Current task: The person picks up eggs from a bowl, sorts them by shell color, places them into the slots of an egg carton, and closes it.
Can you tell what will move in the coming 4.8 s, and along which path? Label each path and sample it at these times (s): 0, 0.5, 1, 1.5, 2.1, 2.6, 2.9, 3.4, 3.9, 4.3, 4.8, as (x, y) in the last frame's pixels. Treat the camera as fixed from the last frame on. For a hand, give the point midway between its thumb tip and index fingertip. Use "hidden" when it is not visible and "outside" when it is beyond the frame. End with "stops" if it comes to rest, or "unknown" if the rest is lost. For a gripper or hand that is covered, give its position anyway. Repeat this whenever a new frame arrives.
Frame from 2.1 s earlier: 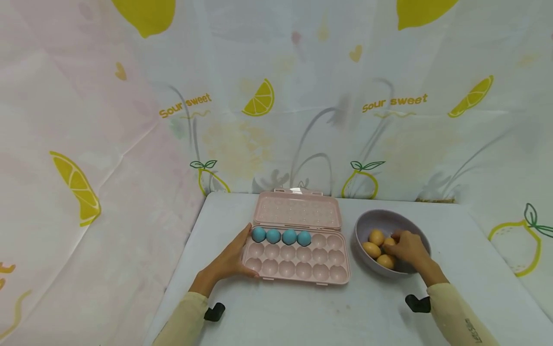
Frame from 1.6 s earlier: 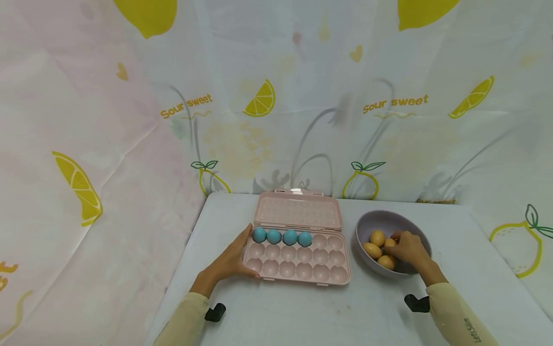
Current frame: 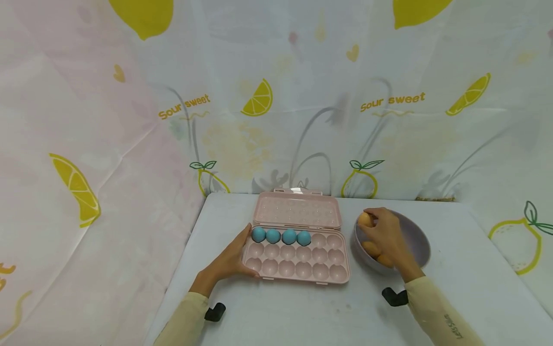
brown egg: (365, 220) (341, 217) (315, 219) (292, 225) (270, 237) (263, 241) (260, 244) (258, 247) stops
right hand: (358, 219) (334, 216) (307, 217) (282, 226) (261, 238) (254, 242) (251, 244) (249, 247) (248, 248) (253, 245) (277, 239)

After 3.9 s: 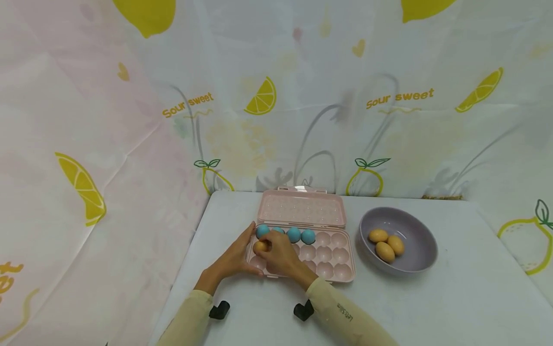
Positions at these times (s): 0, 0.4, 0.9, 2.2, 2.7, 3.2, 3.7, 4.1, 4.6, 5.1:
right hand: (253, 247) (257, 244) (281, 239) (366, 224) (367, 230) (370, 237) (368, 236) (368, 232) stops

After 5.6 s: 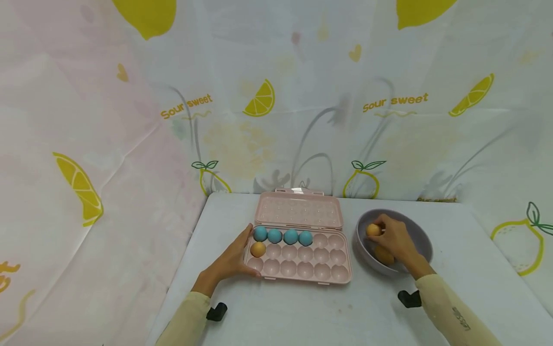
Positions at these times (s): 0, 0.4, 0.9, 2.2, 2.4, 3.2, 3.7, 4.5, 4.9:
brown egg: (373, 231) (373, 229) (363, 222) (296, 225) (286, 231) (276, 246) (273, 251) stops
right hand: (368, 232) (368, 232) (357, 223) (288, 227) (279, 234) (267, 249) (265, 251) (265, 251) (256, 239)

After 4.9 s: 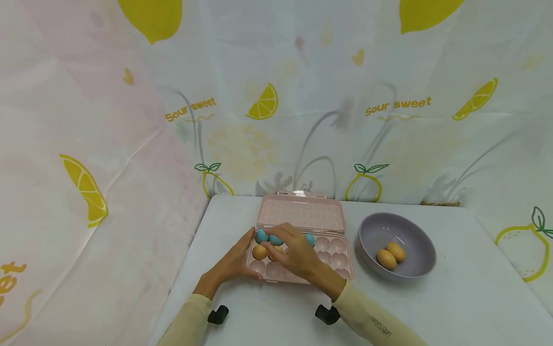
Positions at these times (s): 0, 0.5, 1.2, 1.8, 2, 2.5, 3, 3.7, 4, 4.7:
right hand: (259, 242) (282, 255) (310, 236) (346, 228) (354, 228) (374, 228) (381, 231) (385, 243) (387, 245) (387, 252)

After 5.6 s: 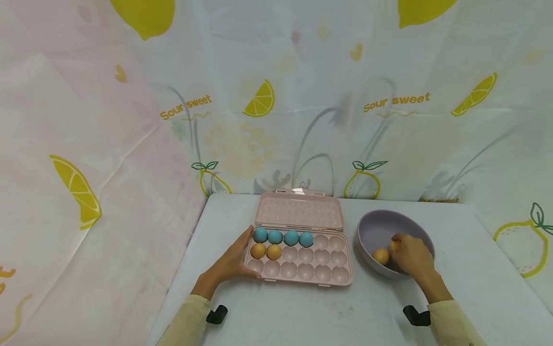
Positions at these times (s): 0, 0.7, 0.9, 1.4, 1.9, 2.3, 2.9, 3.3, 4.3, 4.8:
brown egg: (393, 247) (380, 226) (370, 223) (341, 226) (318, 231) (304, 238) (295, 246) (291, 251) stops
right hand: (390, 243) (374, 227) (365, 224) (336, 227) (310, 233) (298, 240) (287, 248) stops

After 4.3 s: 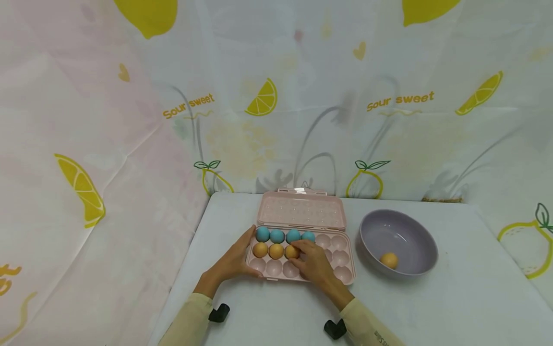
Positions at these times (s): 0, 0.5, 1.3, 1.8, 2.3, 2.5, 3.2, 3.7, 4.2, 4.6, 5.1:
brown egg: (390, 259) (390, 259) (390, 259) (390, 259) (390, 259) (386, 258) (384, 258) (383, 255) (383, 253) (383, 245) (379, 235)
right hand: (285, 253) (287, 251) (332, 222) (371, 227) (388, 246) (389, 250) (380, 261) (377, 258) (378, 255) (375, 246) (371, 233)

